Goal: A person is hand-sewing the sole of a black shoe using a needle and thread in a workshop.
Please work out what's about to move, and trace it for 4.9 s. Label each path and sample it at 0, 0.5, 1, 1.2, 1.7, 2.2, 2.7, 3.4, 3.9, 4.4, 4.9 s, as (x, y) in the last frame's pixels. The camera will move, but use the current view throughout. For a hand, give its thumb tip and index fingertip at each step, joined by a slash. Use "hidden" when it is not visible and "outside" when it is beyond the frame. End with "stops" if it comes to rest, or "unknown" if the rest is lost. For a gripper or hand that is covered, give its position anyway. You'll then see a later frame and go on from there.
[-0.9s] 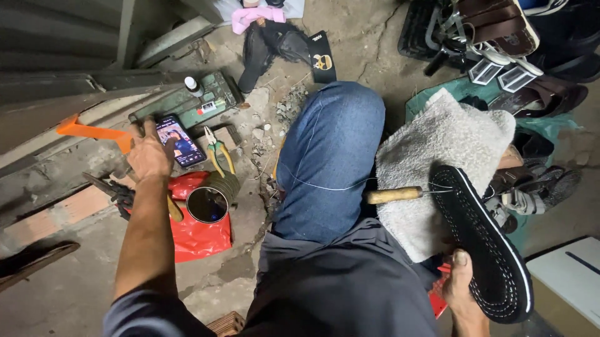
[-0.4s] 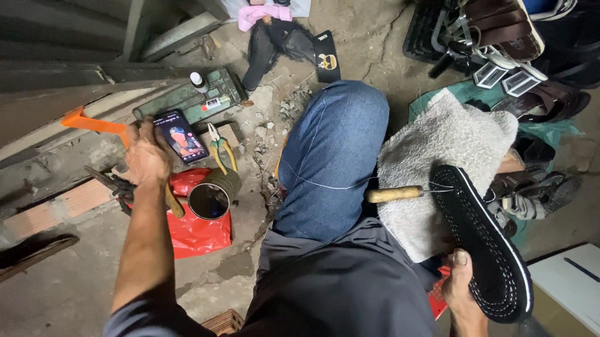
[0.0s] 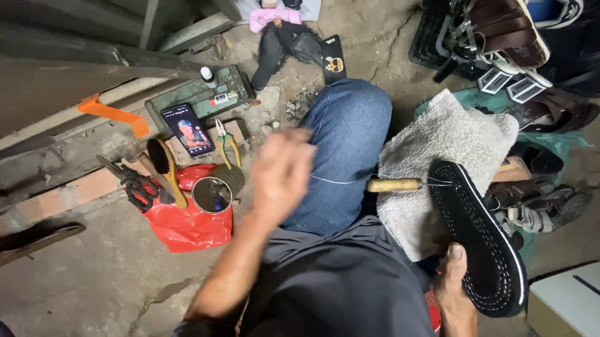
black shoe sole with white stitching: (477, 238) (453, 240) (438, 236) (432, 237) (436, 240) (430, 233) (408, 224) (403, 208) stops
wooden-handled sewing awl: (398, 185) (399, 187) (387, 177) (386, 178) (389, 178) (386, 177) (359, 170) (342, 176) (325, 178) (350, 175) (358, 175)
white sewing thread: (333, 182) (333, 182) (333, 182) (333, 182) (445, 206) (439, 192) (414, 181) (382, 168) (370, 166) (384, 162) (389, 168)
left hand: (312, 148)/(314, 141) (404, 198)/(436, 182) (404, 188)/(433, 182) (419, 188)/(429, 191) (428, 192)/(423, 197) (431, 192)/(420, 198) (409, 197)/(394, 184) (367, 173)/(349, 179) (349, 180)/(338, 187) (369, 178)/(362, 189) (382, 179)/(381, 157)
right hand: (453, 273)/(447, 269) (432, 250)/(461, 222) (495, 225)/(505, 210) (447, 206)/(449, 205) (454, 228)/(447, 224) (450, 204)/(448, 193) (437, 206)/(428, 174) (439, 222)/(435, 195) (425, 218)/(430, 173) (433, 207)/(420, 193) (497, 233)/(489, 254)

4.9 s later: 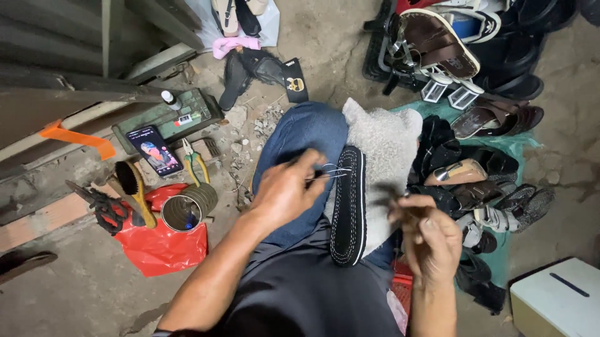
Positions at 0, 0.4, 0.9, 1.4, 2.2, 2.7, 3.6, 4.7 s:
black shoe sole with white stitching: (348, 206) (350, 204) (354, 211) (353, 214) (351, 215) (350, 213) (353, 214) (411, 210)
wooden-handled sewing awl: (307, 180) (322, 200) hidden hidden hidden hidden hidden hidden
white sewing thread: (336, 171) (346, 180) (360, 182) (317, 181) (307, 187) (356, 203) (358, 208) (371, 191)
left hand: (325, 181)/(323, 161) (334, 203)/(332, 199) (345, 182)/(348, 181) (309, 218)/(299, 229) (254, 186)/(252, 186) (335, 200)/(333, 205) (341, 203)/(357, 187) (351, 217)/(372, 192)
right hand: (423, 222)/(420, 243) (355, 208)/(360, 181) (360, 217)/(361, 195) (361, 217)/(363, 197) (404, 200)/(411, 187) (381, 221)/(384, 221) (345, 280)/(375, 225) (430, 224)/(434, 212)

